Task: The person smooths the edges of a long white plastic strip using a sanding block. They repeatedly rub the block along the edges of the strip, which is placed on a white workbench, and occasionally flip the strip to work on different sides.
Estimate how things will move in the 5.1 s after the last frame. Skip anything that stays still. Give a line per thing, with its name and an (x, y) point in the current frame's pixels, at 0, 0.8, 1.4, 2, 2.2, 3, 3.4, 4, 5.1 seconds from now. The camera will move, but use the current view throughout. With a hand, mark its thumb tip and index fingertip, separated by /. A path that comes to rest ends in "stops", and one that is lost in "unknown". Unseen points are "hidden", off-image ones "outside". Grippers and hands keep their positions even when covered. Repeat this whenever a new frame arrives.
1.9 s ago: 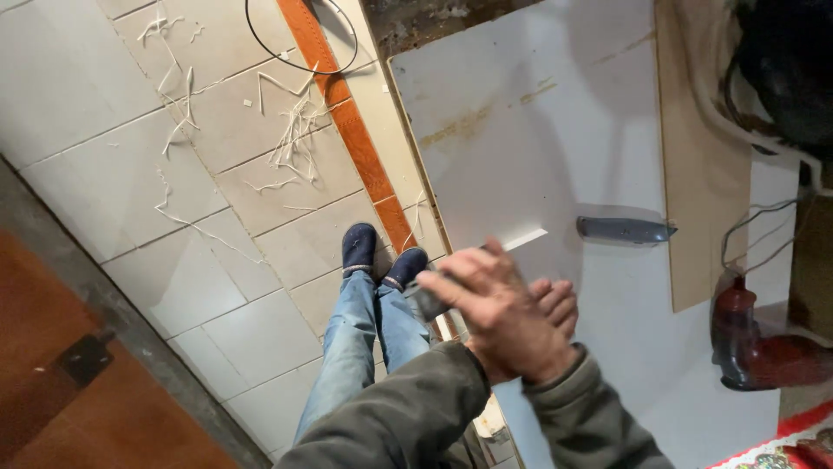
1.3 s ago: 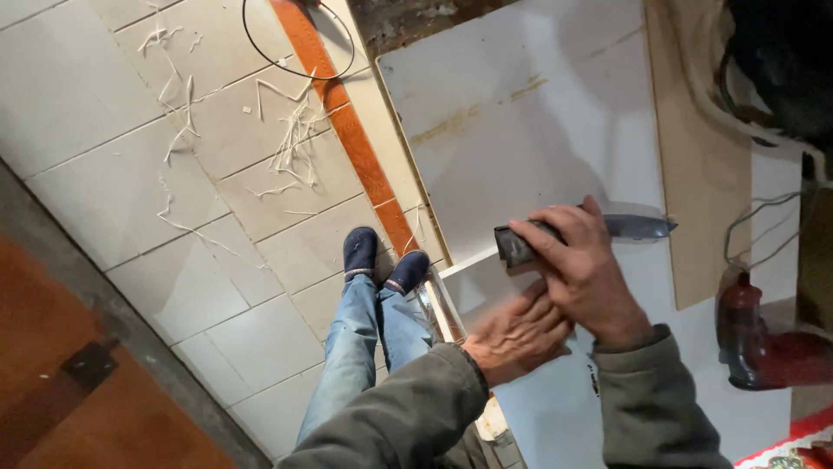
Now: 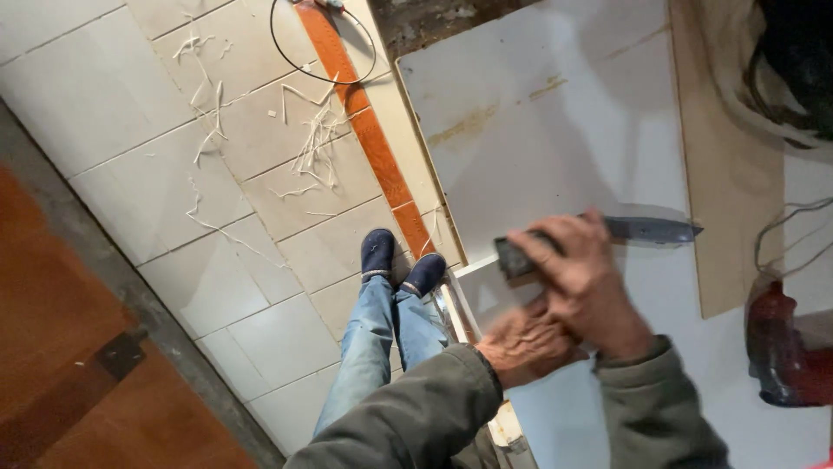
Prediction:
black sanding block: (531, 253) (590, 397) (589, 301) (560, 232) (586, 299) (559, 218) (622, 425) (611, 427) outside
long white strip: (553, 397) (555, 373) (581, 400) (567, 403) (573, 406) (560, 412) (559, 390) (548, 400) (576, 462)
left hand: (577, 355)/(579, 316) (505, 227)/(477, 162) (547, 350)/(559, 309) (538, 362)/(545, 320) (544, 352)/(553, 315) (531, 366)/(541, 333) (526, 342)/(536, 329) (513, 343)/(517, 322) outside/(618, 455)
right hand: (530, 280)/(504, 240) (577, 411)/(605, 384) (569, 316)/(605, 290) (544, 259)/(586, 226) (560, 305)/(599, 276) (542, 250)/(583, 215) (597, 430)/(631, 409) (594, 431)/(627, 417) outside

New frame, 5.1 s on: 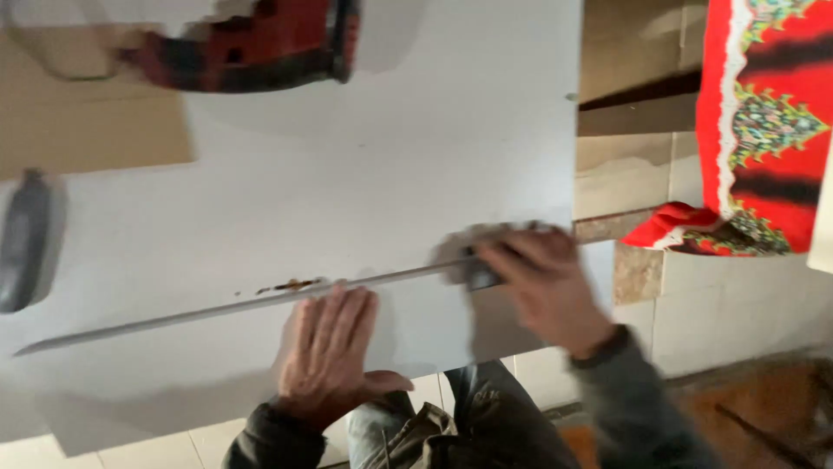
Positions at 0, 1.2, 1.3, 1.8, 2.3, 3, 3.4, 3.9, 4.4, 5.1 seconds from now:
black sanding block: (497, 263) (646, 306) (622, 330) (610, 285) (615, 286) (608, 253) (617, 284) (617, 277) (611, 265) (609, 271)
long white strip: (351, 352) (318, 330) (336, 327) (361, 323) (361, 321) (360, 330) (362, 324) (370, 316) (368, 320) (365, 328)
left hand: (412, 382)/(368, 296) (449, 306)/(410, 246) (500, 298)/(473, 233) (563, 278)/(543, 236) (564, 277)/(542, 236) (562, 279)/(541, 237) (566, 278)/(544, 235) (568, 275)/(543, 234) (566, 277)/(542, 235) (561, 278)/(542, 237)
right hand: (504, 282)/(485, 247) (633, 323)/(662, 289) (613, 343)/(635, 312) (592, 299)/(640, 263) (596, 293)/(642, 254) (591, 268)/(635, 229) (595, 291)/(641, 253) (599, 284)/(635, 244) (598, 276)/(631, 234) (597, 288)/(629, 247)

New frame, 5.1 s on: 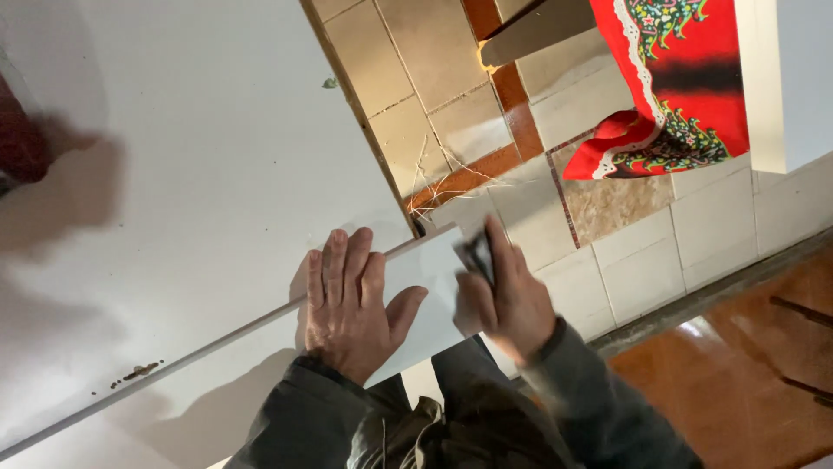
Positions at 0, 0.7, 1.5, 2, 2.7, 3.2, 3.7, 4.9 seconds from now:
black sanding block: (482, 258) (549, 355) (430, 368) (324, 408) (412, 380) (295, 426) (189, 456) outside
long white strip: (208, 404) (240, 384) (247, 386) (217, 408) (237, 399) (212, 427) (138, 453) outside
left hand: (416, 288)/(373, 252) (505, 428)/(518, 371) (173, 399)/(110, 398) (174, 402)/(111, 401) (166, 399)/(101, 407) (153, 413)/(76, 421) (95, 442)/(59, 422) outside
right hand: (471, 282)/(500, 223) (537, 362)/(562, 323) (425, 369)/(407, 361) (345, 402)/(317, 389) (415, 376)/(389, 373) (314, 428)/(273, 419) (218, 457)/(168, 452) outside

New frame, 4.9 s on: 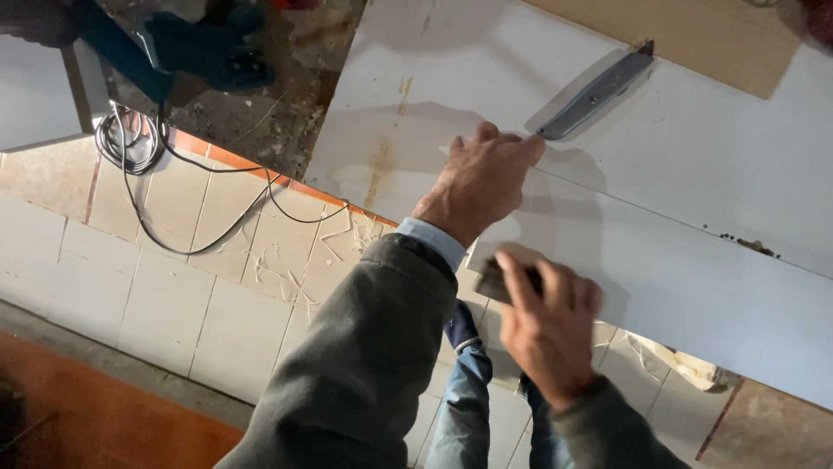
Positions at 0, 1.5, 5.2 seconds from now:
black sanding block: (510, 281) (803, 394) hidden
long white strip: (696, 293) (688, 295) (193, 156)
left hand: (511, 189)/(531, 159) (527, 206)/(551, 168) (28, 278)/(74, 263)
right hand: (513, 296)/(509, 251) (757, 383)/(790, 365) unknown

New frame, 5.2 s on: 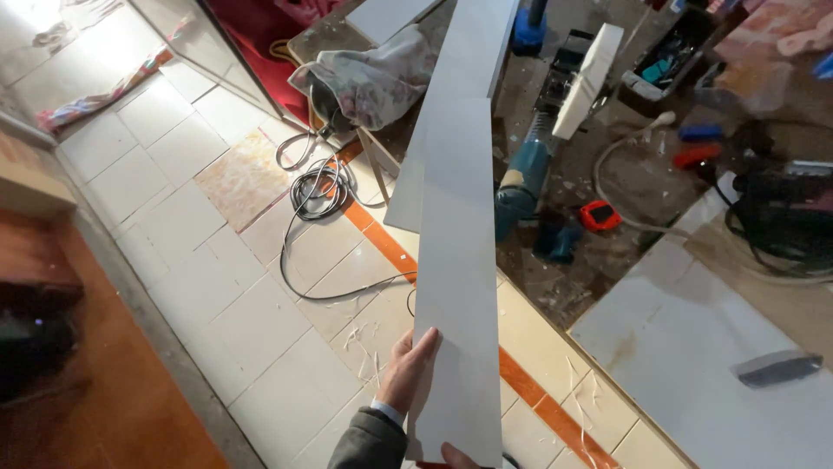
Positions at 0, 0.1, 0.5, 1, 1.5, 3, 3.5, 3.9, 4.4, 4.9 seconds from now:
long white strip: (458, 274) (454, 249) (450, 144) (461, 100) stops
long white strip: (391, 16) (391, 16) (391, 16) (391, 16) (391, 16) outside outside (307, 48) (400, 357) outside
left hand: (433, 333)/(446, 333) (418, 319)/(428, 326) (346, 289)/(355, 297) (281, 245)/(285, 258) (261, 57)/(267, 68) outside outside outside/(303, 5) (395, 252)/(435, 264) (611, 393)/(622, 407)

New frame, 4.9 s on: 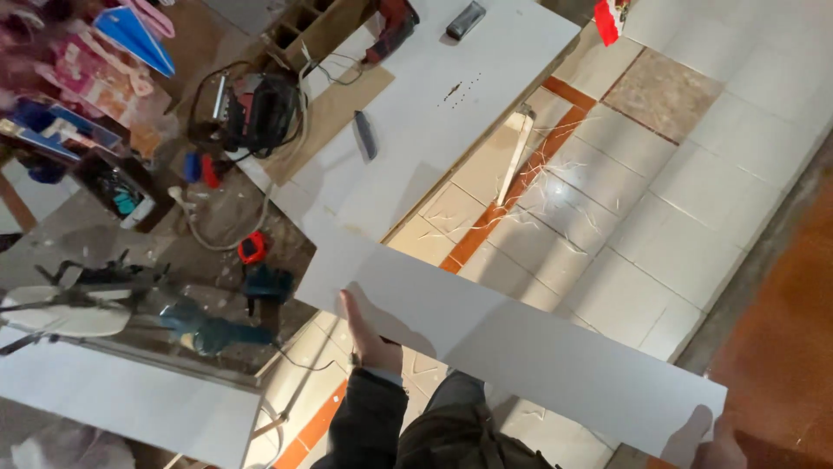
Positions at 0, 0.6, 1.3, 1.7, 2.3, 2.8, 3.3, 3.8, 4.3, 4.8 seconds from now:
black sanding block: (465, 21) (465, 21) (465, 21) (465, 21) (465, 21) (465, 21) (465, 21) (465, 21) (461, 25) outside
long white strip: (508, 345) (561, 186) (485, 117) (490, 112) (478, 139) (481, 119) (478, 127) (480, 124) (478, 117) (489, 68)
left hand: (344, 293)/(368, 274) (407, 190)/(431, 192) unknown
right hand: (695, 392)/(698, 401) (756, 159)/(769, 163) (574, 13)/(579, 26) (567, 22)/(566, 24) (560, 35)/(572, 38) (560, 29)/(568, 30) (565, 35)/(572, 39) (563, 24)/(563, 22) (471, 25)/(453, 1) outside

